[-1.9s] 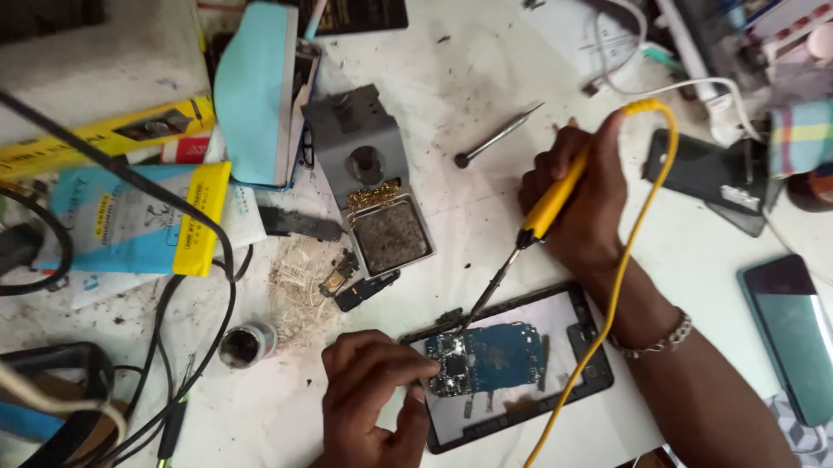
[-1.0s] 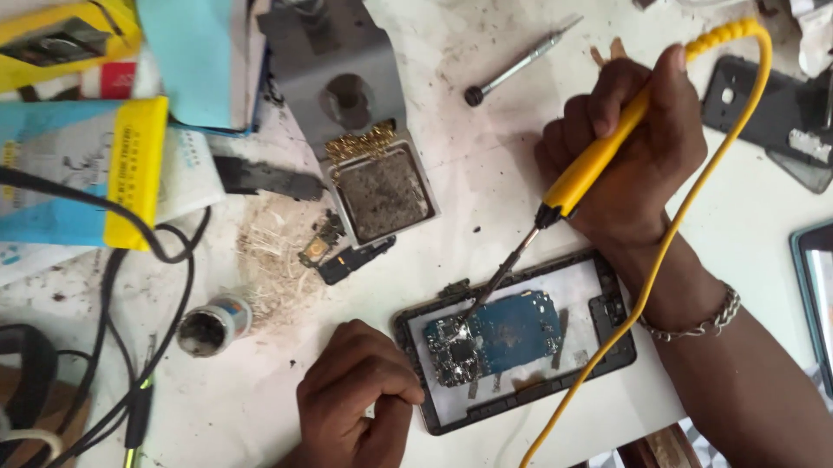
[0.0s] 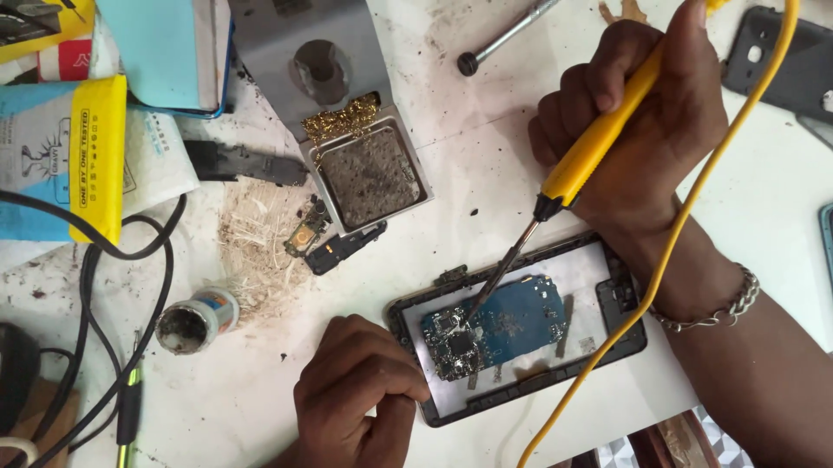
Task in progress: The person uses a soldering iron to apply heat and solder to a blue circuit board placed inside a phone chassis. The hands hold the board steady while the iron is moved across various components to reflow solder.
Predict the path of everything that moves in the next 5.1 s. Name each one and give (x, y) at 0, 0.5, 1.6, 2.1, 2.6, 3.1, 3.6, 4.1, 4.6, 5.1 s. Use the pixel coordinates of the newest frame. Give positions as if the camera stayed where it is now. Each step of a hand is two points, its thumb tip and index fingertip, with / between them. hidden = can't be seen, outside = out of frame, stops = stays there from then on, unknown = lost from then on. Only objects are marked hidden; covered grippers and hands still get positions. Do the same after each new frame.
yellow soldering iron: (573, 170) (565, 182) (559, 180) (588, 164) (619, 168) (605, 180) (601, 173) (592, 181) (584, 181) (577, 178)
left hand: (397, 384)/(412, 389) (398, 386)/(409, 398) (397, 379)/(407, 394) (414, 382)/(409, 386) (416, 348)/(407, 350) (412, 408)/(415, 425) (403, 415)/(421, 434) (406, 403)/(422, 424) (404, 400)/(421, 420) (403, 397)/(418, 418)
right hand: (717, 15)/(627, 129) (682, 28)/(606, 132) (676, 33)/(603, 131) outside/(633, 95) outside/(657, 93) outside/(655, 109) outside/(641, 102) outside/(630, 114) outside/(626, 125) outside/(619, 126)

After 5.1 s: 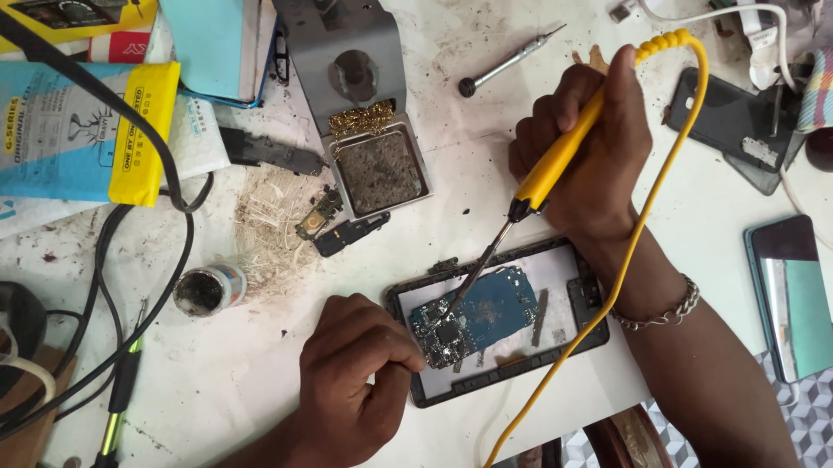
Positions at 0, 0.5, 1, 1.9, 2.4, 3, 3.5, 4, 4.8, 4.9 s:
yellow soldering iron: (544, 175) (538, 181) (540, 180) (546, 177) (540, 173) (544, 174) (545, 178) (540, 184) (535, 189) (533, 189)
right hand: (637, 51)/(575, 138) (629, 57)/(568, 143) (625, 58)/(569, 141) (629, 51)/(576, 139) (629, 50)/(574, 134) (629, 50)/(573, 138) (632, 51)/(571, 140) (632, 61)/(566, 145) (630, 69)/(561, 148) (627, 71)/(559, 148)

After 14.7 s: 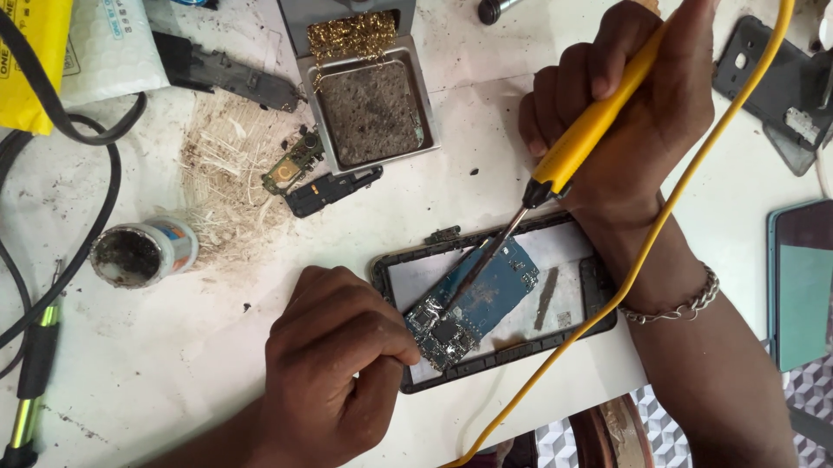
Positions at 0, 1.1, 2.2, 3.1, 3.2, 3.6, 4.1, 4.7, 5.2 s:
right hand: outside/(617, 113) outside/(611, 110) (713, 17)/(609, 111) (719, 20)/(615, 111) (719, 18)/(615, 110) (713, 19)/(610, 110) (707, 25)/(608, 114) (702, 21)/(606, 115) (703, 17)/(607, 114)

